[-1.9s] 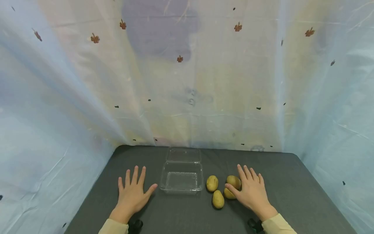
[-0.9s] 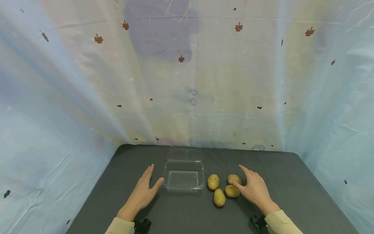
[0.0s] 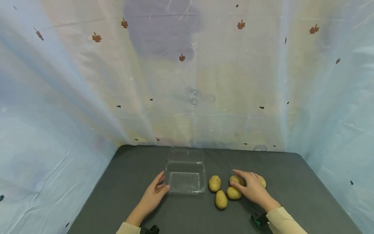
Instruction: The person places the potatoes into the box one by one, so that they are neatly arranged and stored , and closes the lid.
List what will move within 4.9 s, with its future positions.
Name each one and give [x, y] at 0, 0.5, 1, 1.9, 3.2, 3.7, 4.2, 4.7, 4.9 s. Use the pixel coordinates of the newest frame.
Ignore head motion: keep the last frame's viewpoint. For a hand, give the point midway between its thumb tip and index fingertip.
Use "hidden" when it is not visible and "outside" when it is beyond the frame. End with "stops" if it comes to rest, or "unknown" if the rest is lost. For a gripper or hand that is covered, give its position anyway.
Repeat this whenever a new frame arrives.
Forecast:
round brownish potato: [236, 181] [236, 181] [236, 181] [236, 180] [186, 173] [181, 176] [181, 178] [178, 177] [176, 175]
right hand: [230, 178] [232, 181] [234, 182] [232, 180] [182, 173] [176, 176] stops

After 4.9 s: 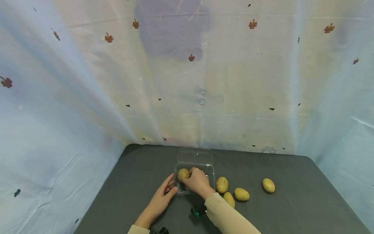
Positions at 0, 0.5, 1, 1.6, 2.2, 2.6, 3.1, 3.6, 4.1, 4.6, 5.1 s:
yellow potato with dark spots: [222, 185] [222, 185] [222, 185] [222, 185] [222, 185] [222, 185] [222, 184] [222, 184] [225, 179] [222, 172] [208, 171]
right hand: [183, 179] [184, 177] [202, 171] [219, 177] [219, 180] [219, 182] [218, 184] [217, 185] [222, 179] [218, 172] [203, 171]

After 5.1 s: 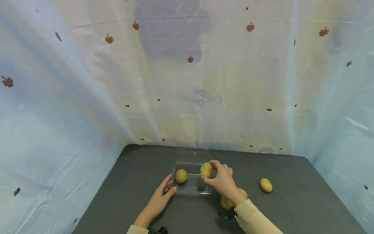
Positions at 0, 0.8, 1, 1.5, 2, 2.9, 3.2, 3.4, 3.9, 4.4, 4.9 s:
yellow potato with dark spots: [206, 171] [194, 177] stops
right hand: [202, 171] [190, 177] [189, 177] [189, 179] [190, 179] [214, 180] [220, 186] [223, 191] [224, 200] [223, 203] [222, 199]

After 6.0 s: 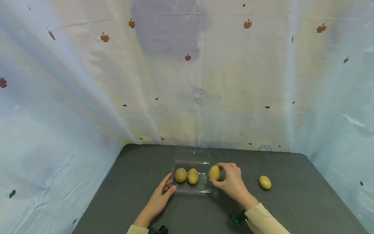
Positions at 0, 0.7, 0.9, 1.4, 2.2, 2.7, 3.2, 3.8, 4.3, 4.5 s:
tapered yellow potato: [214, 173] [204, 173] stops
right hand: [210, 174] [199, 174] [199, 175] [199, 176] [201, 172] [214, 176] [225, 182] [231, 187] [234, 191] [235, 192]

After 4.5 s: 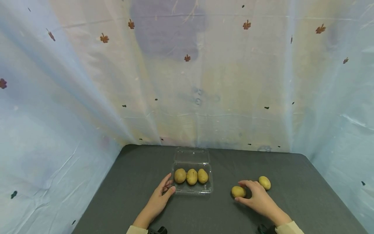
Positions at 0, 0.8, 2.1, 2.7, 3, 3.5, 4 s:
oval yellow potato: [238, 192] [238, 192] [212, 181] [193, 181] [190, 181] [190, 182] [191, 184]
right hand: [234, 192] [233, 194] [207, 182] [188, 183] [185, 185] [186, 184] [189, 186]

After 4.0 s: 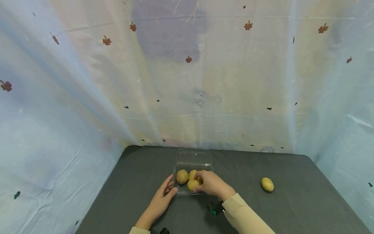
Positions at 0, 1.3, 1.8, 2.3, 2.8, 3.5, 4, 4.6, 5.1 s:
oval yellow potato: [193, 185] [181, 187] stops
small yellow potato: [268, 185] [268, 185] [268, 185] [268, 185] [268, 185] [268, 185] [267, 184] [268, 184] [257, 179]
right hand: [191, 187] [182, 188] [195, 179] [216, 176] [236, 175] [256, 178] [263, 182] [264, 183] [253, 179]

